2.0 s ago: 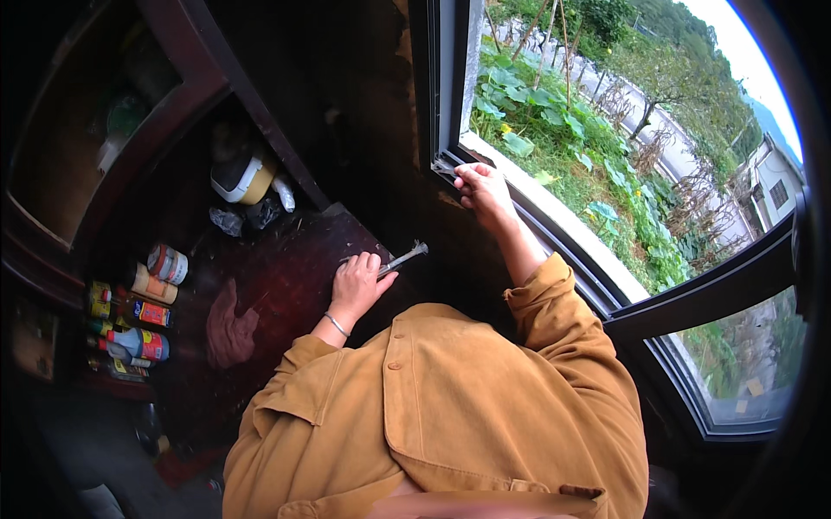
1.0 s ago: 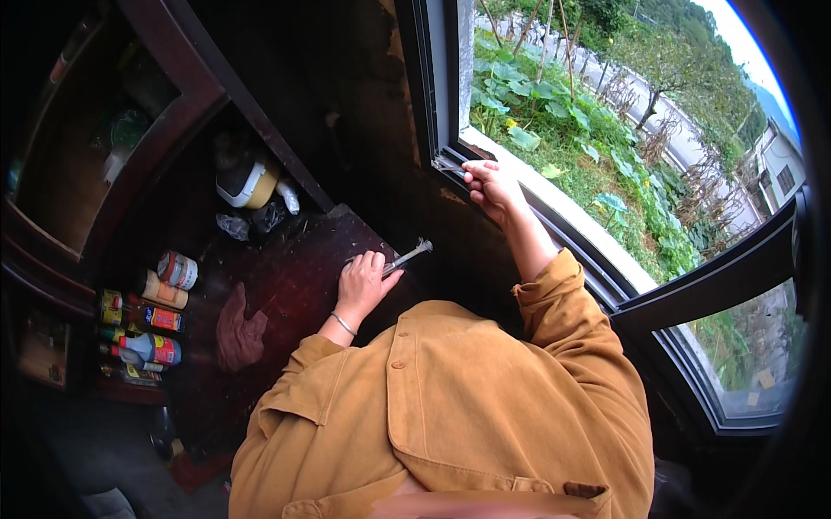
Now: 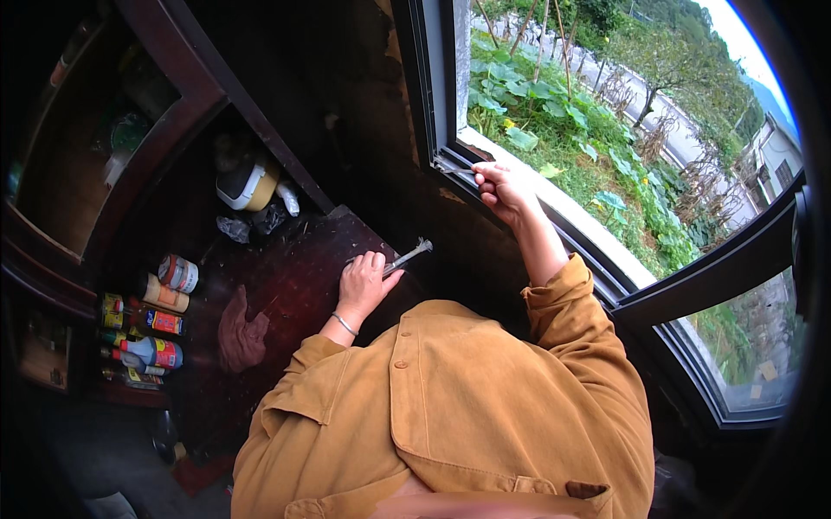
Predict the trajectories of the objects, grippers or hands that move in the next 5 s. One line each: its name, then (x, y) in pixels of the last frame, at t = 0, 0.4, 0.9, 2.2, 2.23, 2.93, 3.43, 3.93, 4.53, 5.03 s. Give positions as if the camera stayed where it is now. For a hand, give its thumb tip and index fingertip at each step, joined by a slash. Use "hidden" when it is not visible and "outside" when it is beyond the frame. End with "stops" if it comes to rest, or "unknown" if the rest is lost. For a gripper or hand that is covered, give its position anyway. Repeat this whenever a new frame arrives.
small grey crevice scraper: (461, 171) (489, 165) (458, 174) (452, 170) (452, 170) (479, 173) (452, 173) (446, 165) stops
right hand: (479, 164)/(475, 166) (512, 161)/(511, 164) (468, 169)/(468, 174) (464, 166)/(464, 171) (465, 167)/(465, 171) (497, 168)/(495, 172) (462, 170)/(458, 179) (451, 162)/(451, 170) (457, 168)/(455, 173) (453, 161)/(451, 165)

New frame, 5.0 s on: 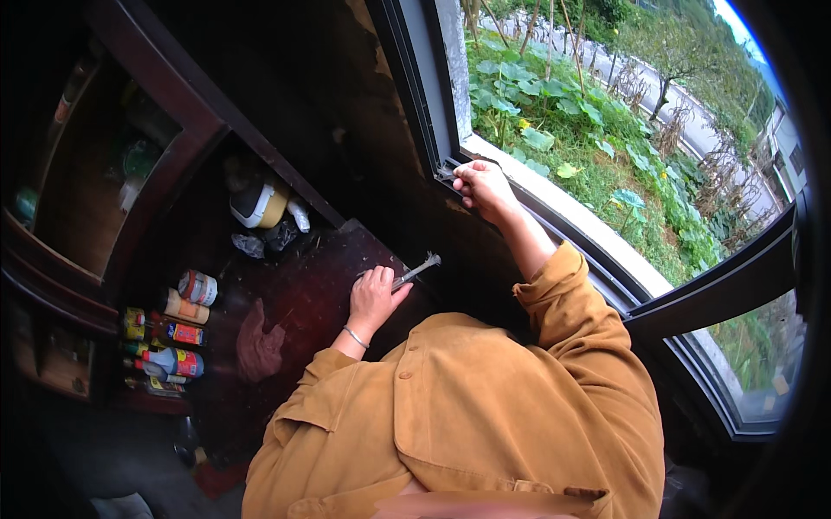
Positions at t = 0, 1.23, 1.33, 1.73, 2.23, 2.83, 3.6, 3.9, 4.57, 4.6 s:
small grey crevice scraper: (449, 175) (450, 178) (451, 178) (461, 174) (475, 189) (447, 172) (446, 175) (447, 175) (519, 148) (536, 147)
right hand: (457, 171)/(455, 176) (459, 173)/(459, 177) (459, 174)/(460, 177) (475, 167)/(472, 171) (487, 184)/(488, 189) (454, 166)/(452, 170) (458, 170)/(453, 170) (458, 168)/(453, 168) (524, 158)/(518, 155) (538, 157)/(532, 155)

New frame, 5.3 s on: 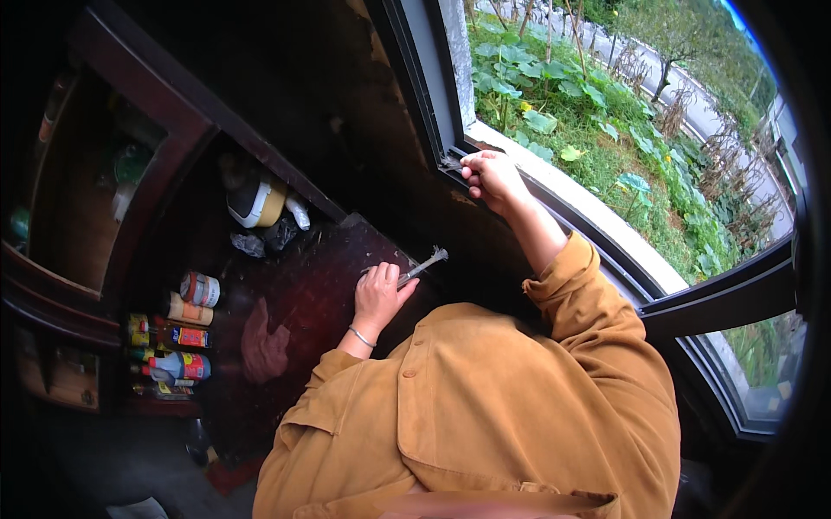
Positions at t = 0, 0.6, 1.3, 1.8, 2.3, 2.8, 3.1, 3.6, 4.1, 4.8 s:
small grey crevice scraper: (454, 165) (454, 166) (454, 163) (466, 161) (483, 184) (451, 166) (452, 169) (461, 164) (481, 183) (458, 171)
right hand: (464, 160)/(463, 163) (466, 164)/(463, 165) (466, 159)/(462, 160) (490, 155)/(485, 155) (490, 176)/(489, 183) (459, 160)/(459, 164) (461, 164)/(459, 169) (476, 157)/(474, 160) (489, 175)/(489, 183) (465, 166)/(463, 172)

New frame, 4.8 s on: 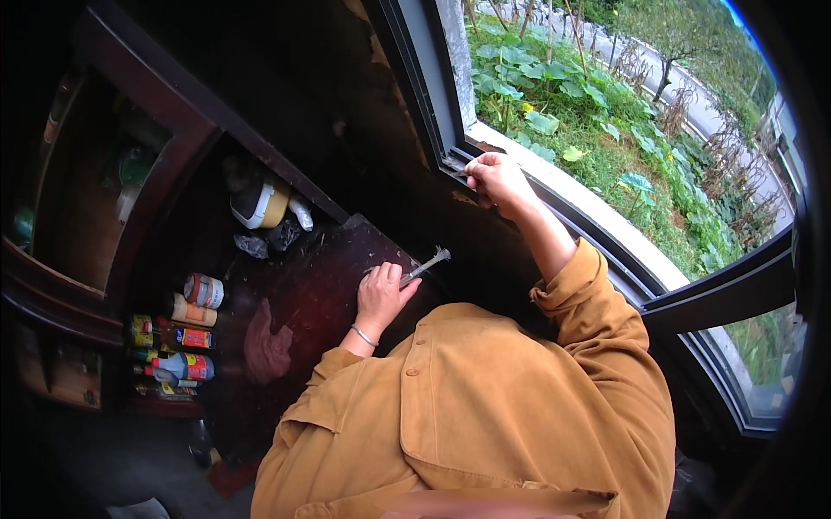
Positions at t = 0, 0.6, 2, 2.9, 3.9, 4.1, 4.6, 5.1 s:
small grey crevice scraper: (461, 171) (451, 169) (455, 163) (477, 181) (465, 157) (462, 158) (499, 161) (464, 156)
right hand: (467, 166)/(466, 173) (462, 166)/(461, 171) (460, 160)/(460, 166) (490, 176)/(489, 181) (476, 148)/(475, 154) (476, 152)/(474, 156) (517, 157)/(515, 162) (473, 148)/(471, 155)

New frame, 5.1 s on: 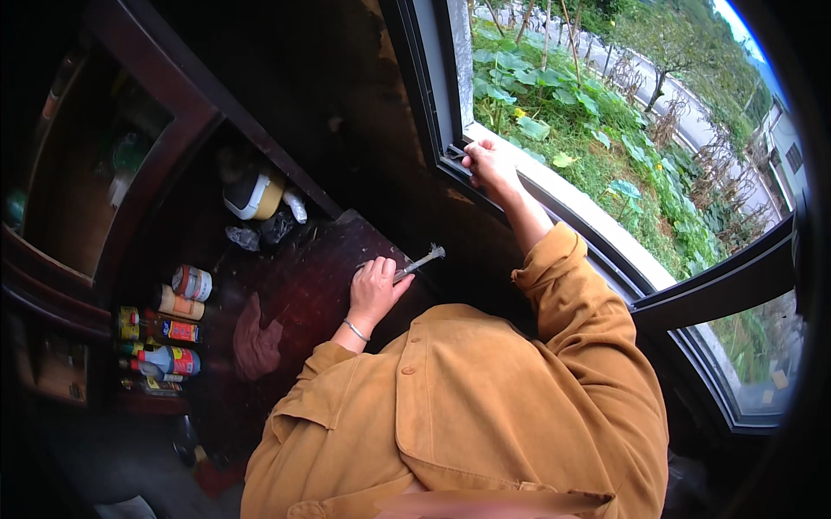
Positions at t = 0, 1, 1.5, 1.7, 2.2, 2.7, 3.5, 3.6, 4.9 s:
small grey crevice scraper: (458, 156) (457, 157) (511, 165) (503, 164) (470, 148) (475, 154) (530, 154) (518, 152) hidden
right hand: (467, 148)/(464, 154) (466, 152)/(464, 157) (526, 160)/(525, 166) (512, 160)/(512, 165) (475, 140)/(475, 144) (482, 147)/(482, 151) (548, 141)/(544, 147) (537, 145)/(534, 151) (557, 138)/(555, 139)

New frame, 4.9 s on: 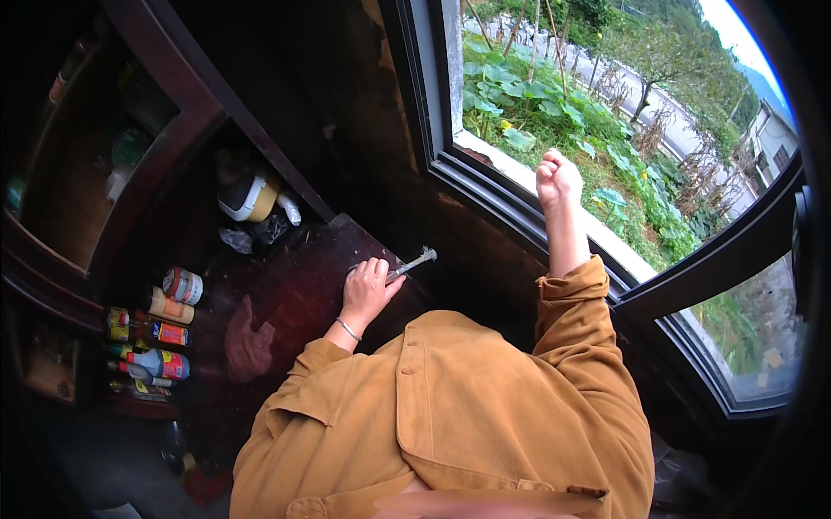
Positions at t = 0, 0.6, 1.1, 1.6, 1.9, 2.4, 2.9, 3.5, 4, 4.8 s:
small grey crevice scraper: hidden (474, 155) (450, 162) (455, 161) (451, 164) (516, 140) (466, 168) (454, 159) (462, 164) (477, 175)
right hand: (543, 145)/(541, 146) (484, 148)/(486, 153) (463, 159)/(461, 169) (464, 155)/(465, 160) (461, 157)/(459, 160) (518, 138)/(516, 140) (476, 159)/(475, 161) (472, 153)/(469, 156) (543, 117)/(552, 108) (492, 163)/(485, 164)

